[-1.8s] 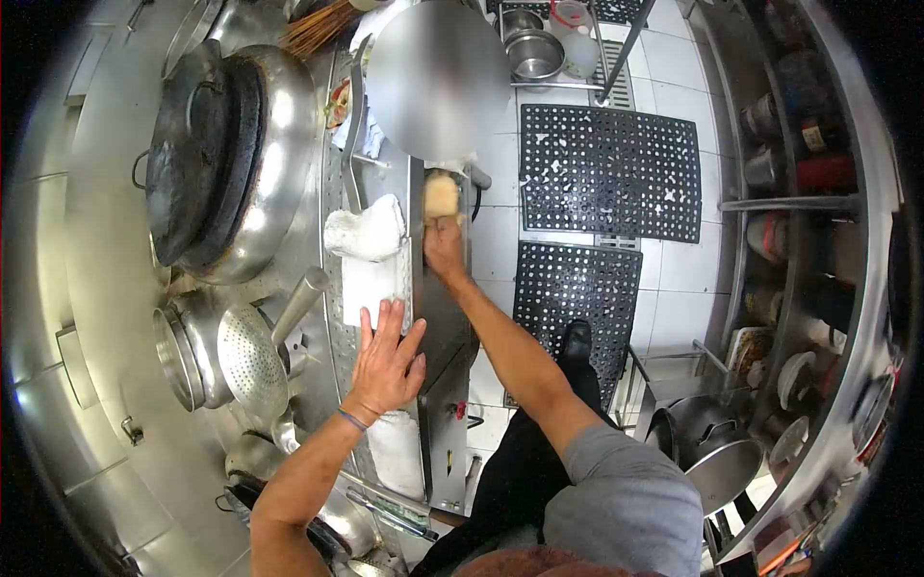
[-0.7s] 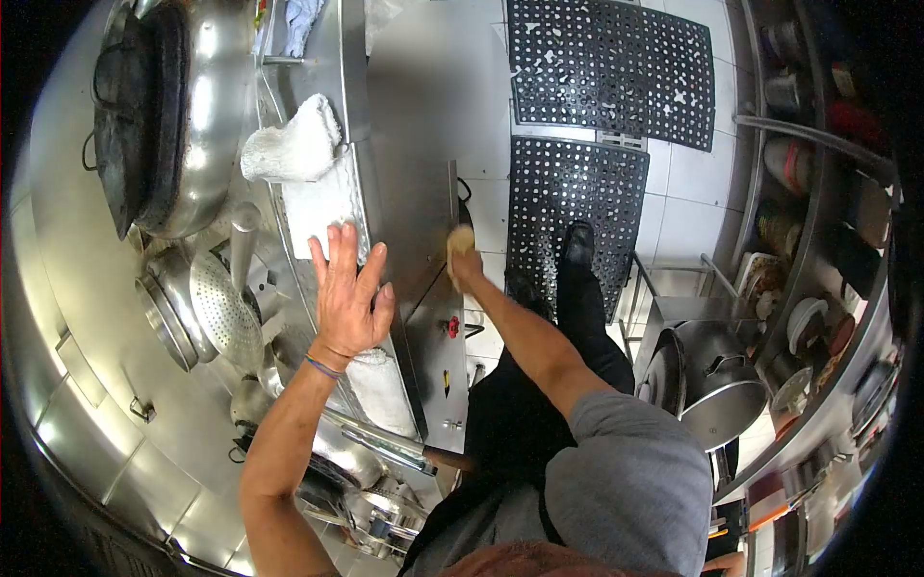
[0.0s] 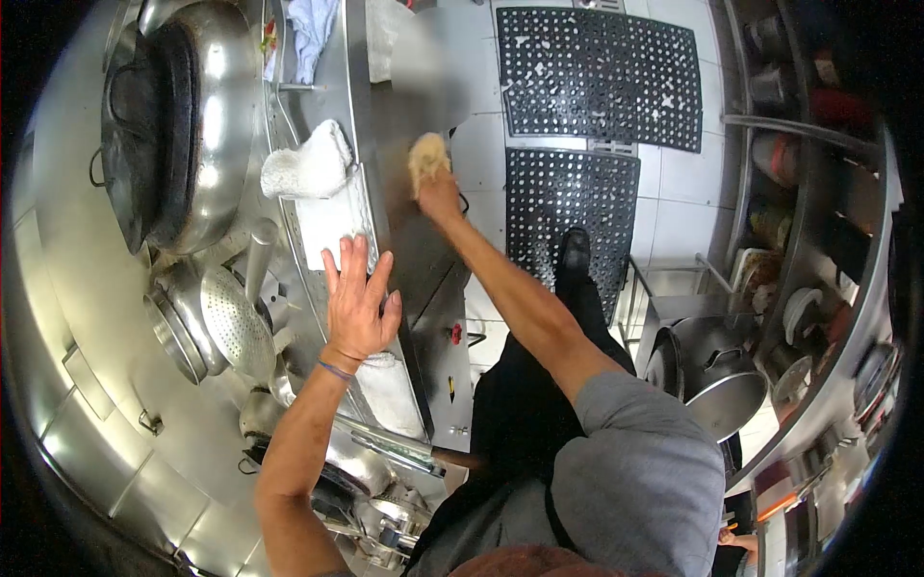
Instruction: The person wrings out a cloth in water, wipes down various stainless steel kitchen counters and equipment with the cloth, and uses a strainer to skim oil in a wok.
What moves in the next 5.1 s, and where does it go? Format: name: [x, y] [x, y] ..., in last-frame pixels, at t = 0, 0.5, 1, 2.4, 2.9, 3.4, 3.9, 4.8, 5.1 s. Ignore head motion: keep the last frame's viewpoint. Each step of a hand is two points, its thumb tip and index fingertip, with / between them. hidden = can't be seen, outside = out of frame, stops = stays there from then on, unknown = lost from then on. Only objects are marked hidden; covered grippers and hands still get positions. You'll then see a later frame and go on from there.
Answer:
yellow cloth: [427, 159] [423, 185] [450, 230] outside outside outside [442, 34] [438, 42] [450, 165]
left hand: [391, 293]/[387, 250] [390, 296]/[388, 252] [383, 300]/[381, 258] [289, 9]/[282, 41] [291, 24]/[287, 45] [290, 10]/[287, 37] [290, 17]/[285, 43] [284, 29]/[283, 55] [288, 26]/[285, 50]
right hand: [422, 172]/[424, 163] [413, 199]/[414, 184] [450, 231]/[440, 225] outside outside outside [436, 34]/[439, 29] [445, 43]/[446, 39] [442, 170]/[438, 161]

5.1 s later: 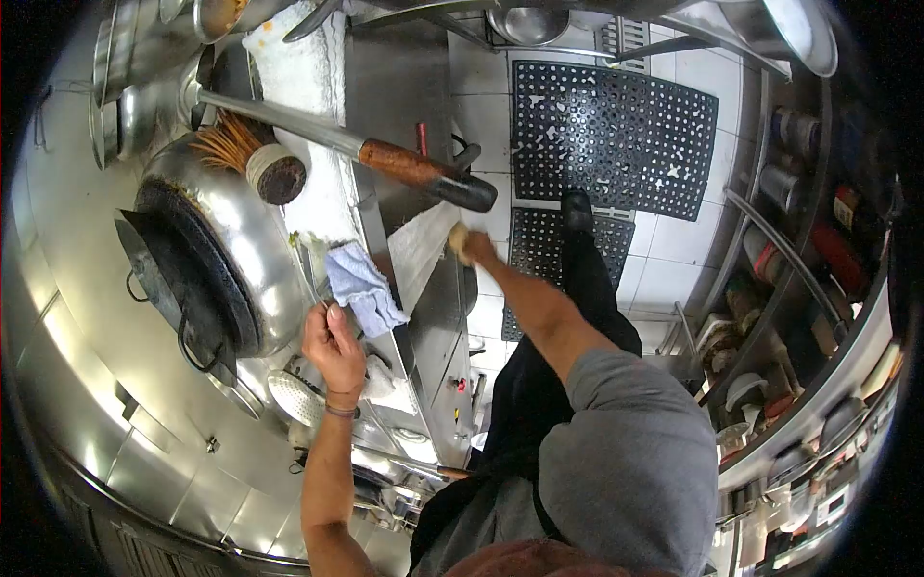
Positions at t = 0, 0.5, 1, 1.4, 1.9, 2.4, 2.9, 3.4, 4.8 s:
yellow cloth: [459, 241] [436, 306] [607, 339] [646, 401] [671, 431] [730, 459] [749, 468] [697, 492] [823, 409]
left hand: [334, 307]/[335, 315] [334, 307]/[335, 310] outside outside outside unknown
right hand: [452, 246]/[449, 236] [439, 308]/[440, 301] [596, 342]/[596, 331] [648, 404]/[650, 395] [679, 437]/[681, 427] [732, 465]/[736, 458] [753, 461]/[763, 464] [702, 494]/[705, 494] [828, 411]/[834, 405]

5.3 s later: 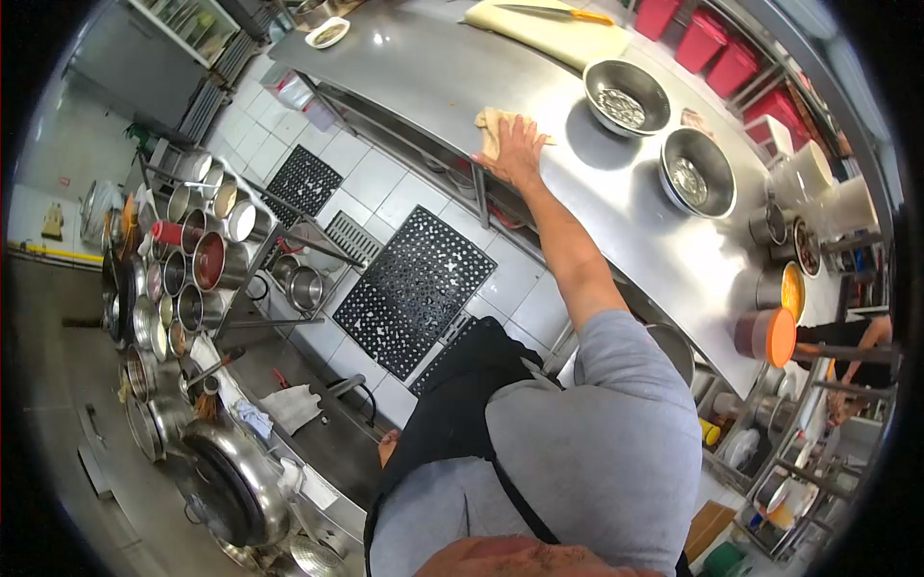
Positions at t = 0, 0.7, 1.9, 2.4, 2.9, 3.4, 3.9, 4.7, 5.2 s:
yellow cloth: [498, 131] [431, 92] [459, 143] [554, 207] [572, 231] [751, 355] [661, 228] [568, 224] [626, 250]
left hand: [397, 432]/[399, 429] [423, 474]/[422, 469] [393, 426]/[394, 419] [442, 458]/[441, 451] [400, 427]/[402, 420] [402, 418]/[408, 417] [382, 406]/[384, 398] [412, 441]/[416, 433] [405, 438]/[407, 429]
right hand: [476, 156]/[507, 117] [416, 114]/[426, 85] [466, 165]/[451, 154] [559, 185]/[567, 174] [580, 238]/[574, 215] [742, 342]/[740, 342] [645, 210]/[652, 202] [579, 232]/[575, 210] [625, 260]/[630, 238]

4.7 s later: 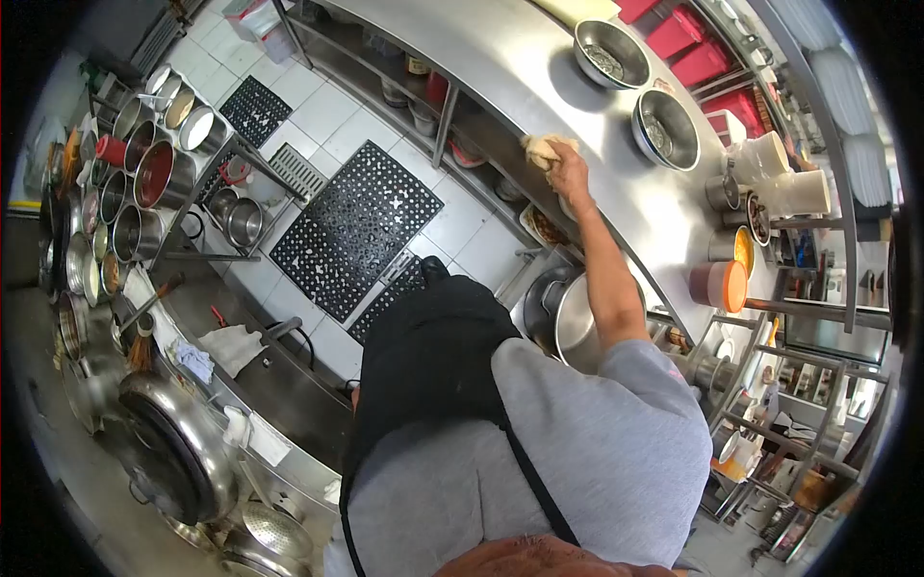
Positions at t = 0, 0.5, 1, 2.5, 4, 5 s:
yellow cloth: [546, 150] [597, 184] [492, 170] [368, 427] [369, 432] [366, 413]
left hand: [361, 382]/[364, 373] [355, 377]/[357, 367] [343, 326]/[341, 318] [368, 426]/[366, 429] [366, 433]/[364, 432] [367, 414]/[362, 418]
right hand: [557, 159]/[554, 138] [595, 192]/[602, 173] [492, 154]/[501, 158] [556, 241]/[563, 236] [553, 239]/[559, 236] [502, 260]/[515, 247]

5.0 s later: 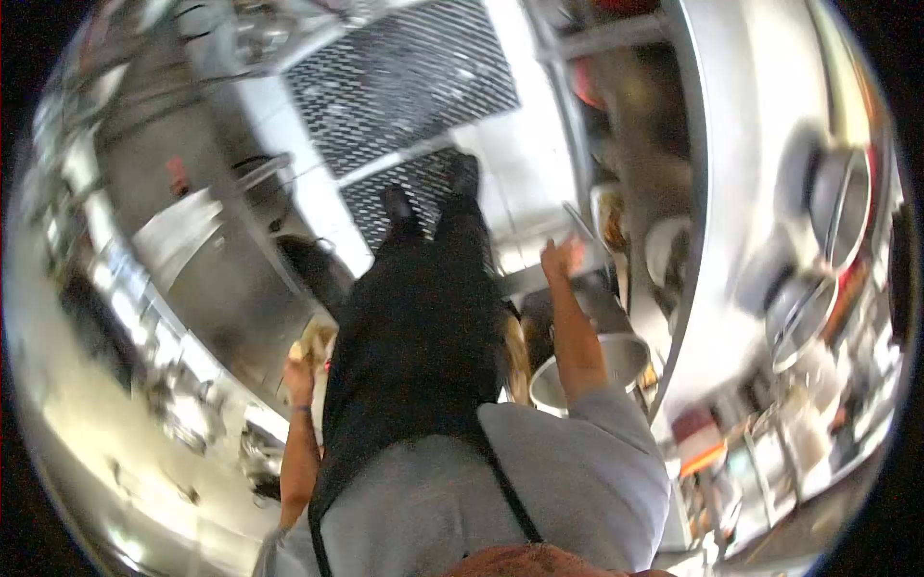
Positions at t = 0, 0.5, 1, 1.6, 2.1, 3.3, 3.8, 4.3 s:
yellow cloth: [310, 343] [338, 394] [275, 438] [228, 398] [304, 451] [414, 496] [402, 491] [378, 488]
left hand: [310, 349]/[305, 345] [329, 394]/[333, 392] [261, 443]/[256, 435] [233, 385]/[208, 399] [292, 456]/[283, 442] [406, 487]/[413, 498] [392, 480]/[397, 493] [373, 478]/[373, 491]
right hand: [546, 239]/[569, 232] [549, 187]/[553, 181] [461, 186]/[462, 182] [359, 271]/[369, 251] [245, 295]/[250, 271] [209, 331]/[214, 312] [236, 369]/[240, 352] [347, 381]/[353, 371]

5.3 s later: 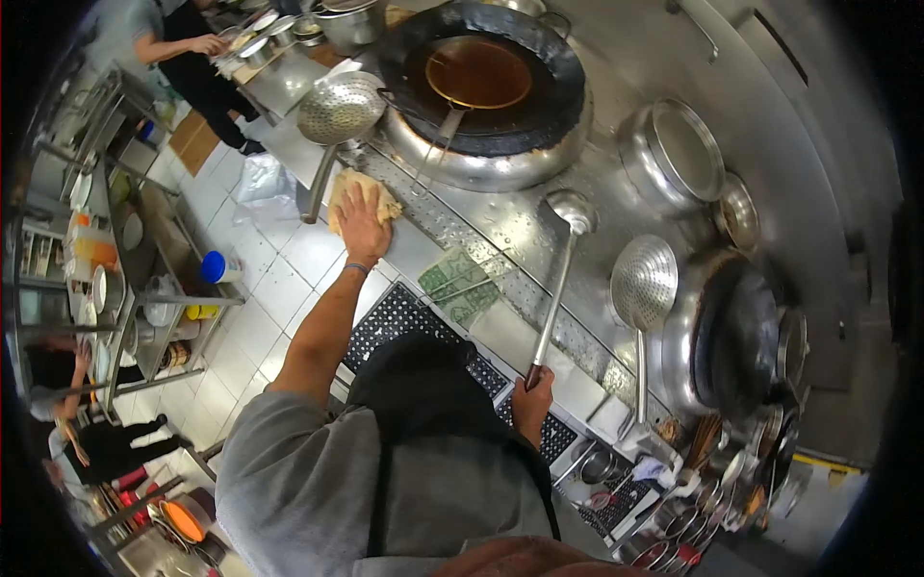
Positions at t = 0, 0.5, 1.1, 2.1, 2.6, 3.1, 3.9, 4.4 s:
long steel ladle with wooden handle: [557, 291] [531, 304] stops
fine mesh strainer: [474, 81] [474, 81] [505, 78] [472, 74] [491, 49] [539, 70] [538, 34] [522, 82]
right hand: [523, 378]/[542, 367] [490, 235]/[477, 233] [500, 165]/[494, 156] [482, 165]/[474, 152] [494, 157]/[489, 139] [515, 151]/[510, 144] [515, 123]/[513, 115] [508, 177]/[507, 176]

